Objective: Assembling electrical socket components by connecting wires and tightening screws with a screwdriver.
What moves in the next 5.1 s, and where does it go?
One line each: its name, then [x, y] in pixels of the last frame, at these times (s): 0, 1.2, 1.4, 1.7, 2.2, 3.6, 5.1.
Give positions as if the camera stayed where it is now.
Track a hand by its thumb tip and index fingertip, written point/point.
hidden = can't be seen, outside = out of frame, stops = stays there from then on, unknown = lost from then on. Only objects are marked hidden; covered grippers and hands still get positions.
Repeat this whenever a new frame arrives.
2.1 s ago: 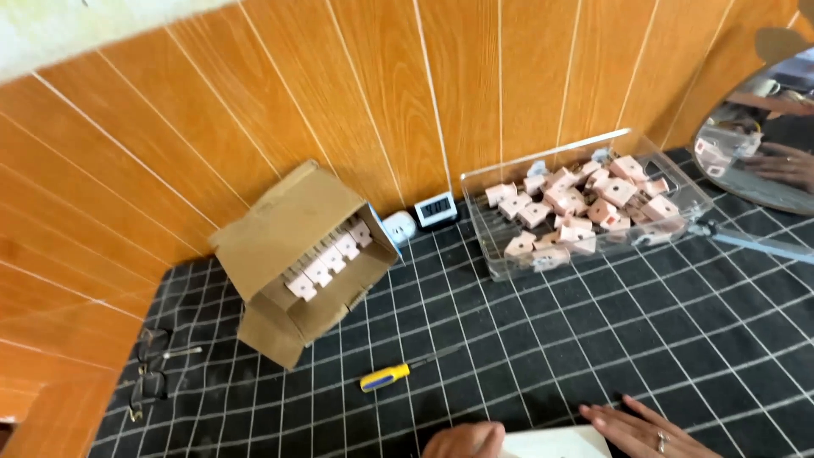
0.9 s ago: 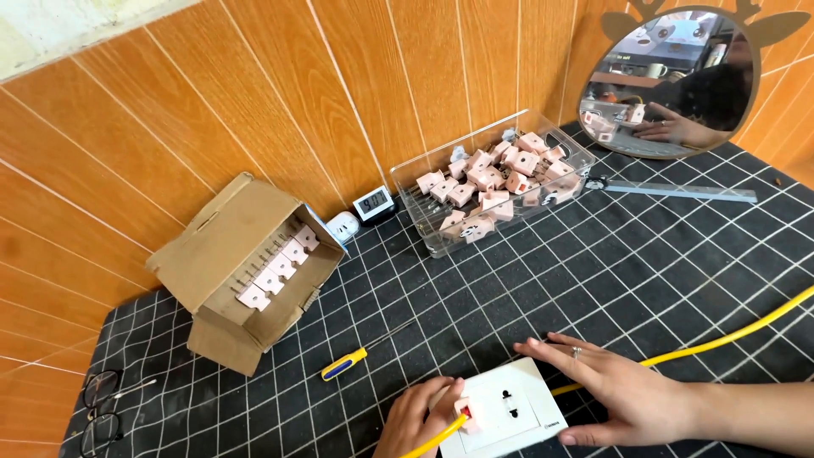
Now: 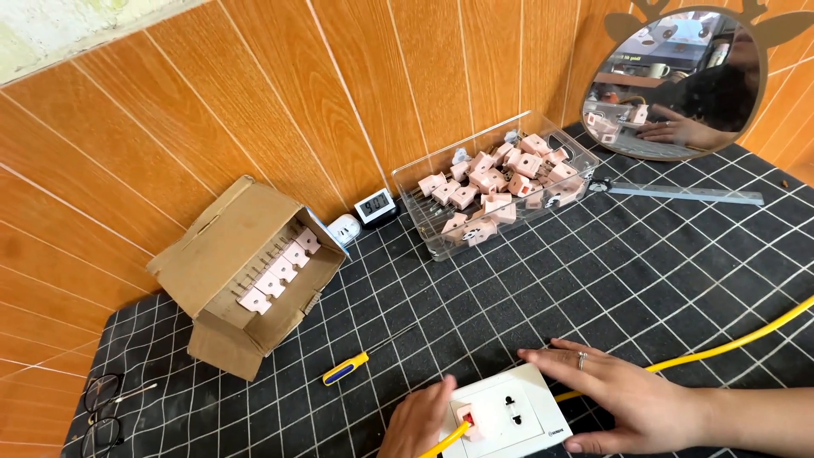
white power strip with yellow cord: [502, 415] [502, 415] [474, 440] [500, 412] [491, 418] [492, 391] [494, 390]
pink plug with yellow cable: [471, 421] [471, 421] [468, 417] [494, 360] [515, 396] [502, 383] [502, 383]
left hand: [469, 431]/[457, 378] [477, 446]/[466, 381] outside/[469, 387] outside/[466, 379] outside/[467, 378] [456, 393]/[454, 353] [464, 403]/[447, 354]
right hand: [567, 450]/[527, 365] outside/[501, 380] [469, 447]/[451, 399] [485, 391]/[462, 356] [516, 418]/[492, 380] [521, 422]/[501, 327] [520, 421]/[498, 329]

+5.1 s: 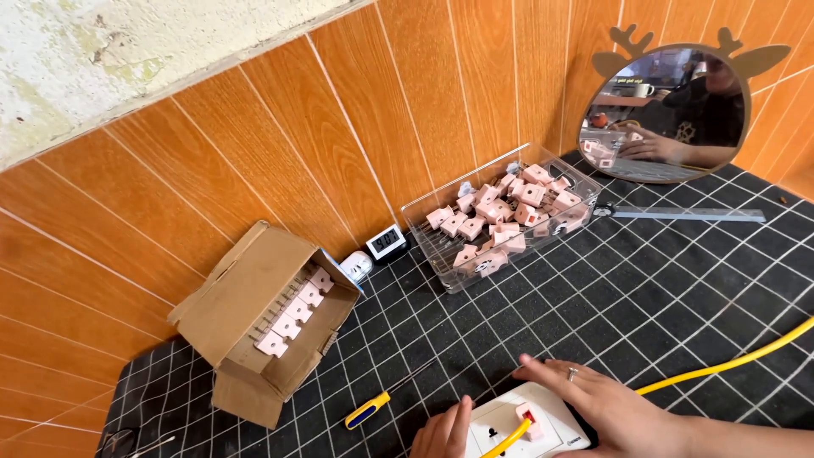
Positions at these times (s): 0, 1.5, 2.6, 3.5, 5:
left hand: [491, 443]/[469, 390] [478, 424]/[467, 389] [494, 451]/[480, 394] [472, 442]/[478, 395] [479, 448]/[487, 401]
right hand: outside/[521, 363] outside/[522, 361] outside/[522, 366] outside/[520, 367] outside/[514, 385]

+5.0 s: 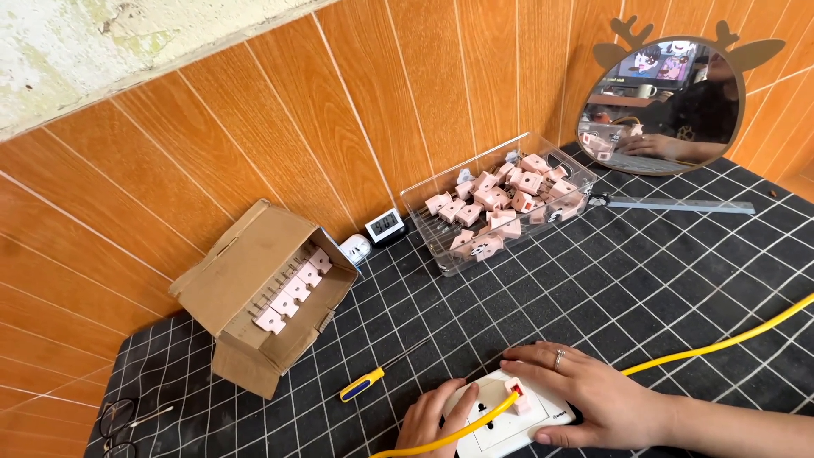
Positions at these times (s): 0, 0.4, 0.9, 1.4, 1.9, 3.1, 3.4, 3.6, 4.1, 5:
left hand: [468, 423]/[477, 379] [469, 423]/[478, 381] [473, 425]/[479, 381] [461, 415]/[464, 373] [460, 415]/[462, 373] [461, 417]/[477, 384] [462, 415]/[465, 374] [465, 419]/[478, 382] [470, 419]/[478, 383] [465, 417]/[473, 376]
right hand: [533, 438]/[504, 361] [533, 437]/[504, 363] [532, 437]/[503, 368] [534, 439]/[513, 338] [534, 438]/[510, 343] [534, 438]/[503, 367] [534, 439]/[510, 343] [533, 438]/[503, 367] [533, 437]/[503, 366] [534, 439]/[506, 356]

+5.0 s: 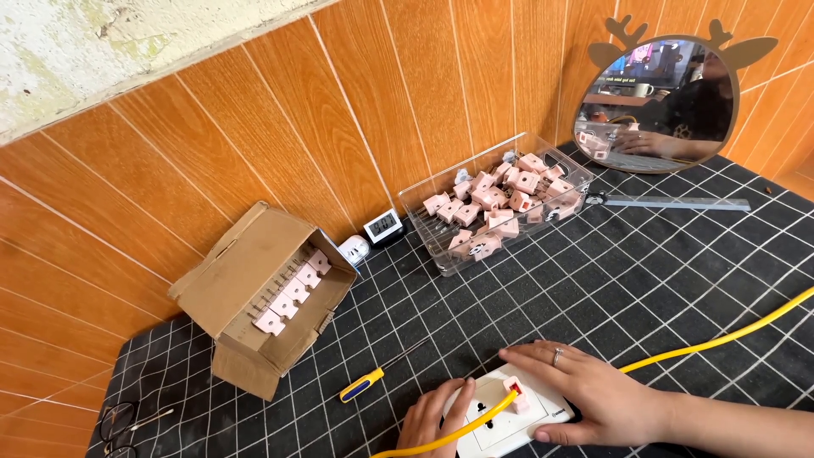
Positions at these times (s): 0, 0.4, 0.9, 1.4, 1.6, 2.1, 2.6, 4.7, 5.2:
left hand: [465, 417]/[472, 376] [466, 417]/[478, 382] [461, 414]/[465, 374] [471, 420]/[477, 381] [462, 417]/[468, 372] [488, 437]/[456, 372] [505, 454]/[471, 377] unknown

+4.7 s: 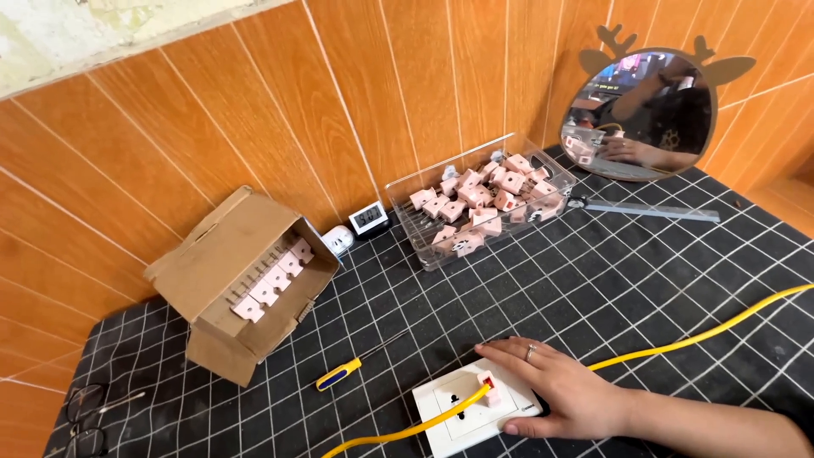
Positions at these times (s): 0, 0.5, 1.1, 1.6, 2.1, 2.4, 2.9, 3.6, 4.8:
white power strip with yellow cord: [477, 405] [477, 403] [478, 405] [482, 407] [482, 409] [481, 407] [481, 409] [481, 420] [481, 410]
pink plug with yellow cable: [490, 388] [490, 388] [490, 388] [490, 388] [490, 388] [490, 388] [490, 388] [438, 412] [454, 412]
right hand: [504, 427]/[479, 349] [505, 425]/[479, 360] [506, 428]/[479, 358] [507, 432]/[482, 354] [507, 433]/[482, 352] [508, 432]/[484, 348] [509, 443]/[480, 363] outside/[475, 379] [510, 448]/[487, 340]

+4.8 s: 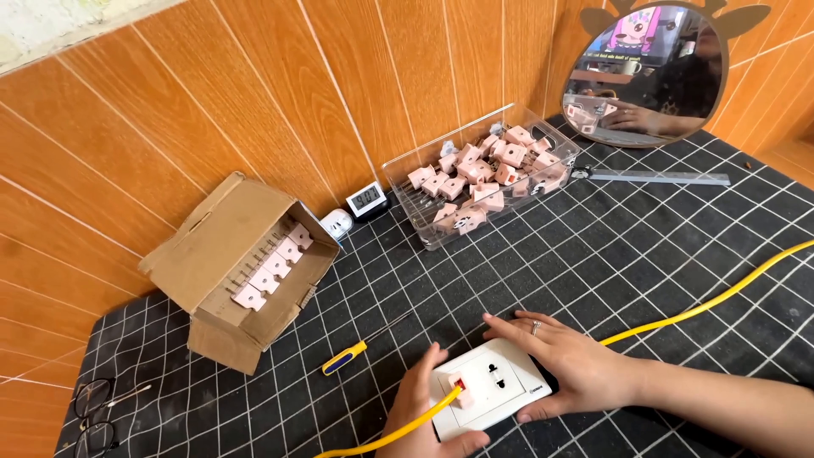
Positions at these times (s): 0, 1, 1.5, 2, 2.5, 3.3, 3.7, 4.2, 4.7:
pink plug with yellow cable: [460, 389] [460, 389] [460, 389] [460, 389] [460, 389] [460, 389] [460, 389] [460, 396] [432, 395]
left hand: [488, 438]/[436, 342] [486, 432]/[432, 344] [485, 433]/[434, 345] [484, 431]/[434, 345] [485, 431]/[434, 344] [484, 431]/[433, 346] [485, 431]/[442, 347] [478, 426]/[449, 362] [419, 411]/[419, 375]
right hand: [517, 423]/[488, 318] [515, 424]/[487, 321] [516, 424]/[485, 325] [516, 424]/[483, 327] [516, 424]/[485, 325] [513, 421]/[479, 336] [513, 423]/[477, 346] [512, 425]/[477, 347] [509, 432]/[474, 369]

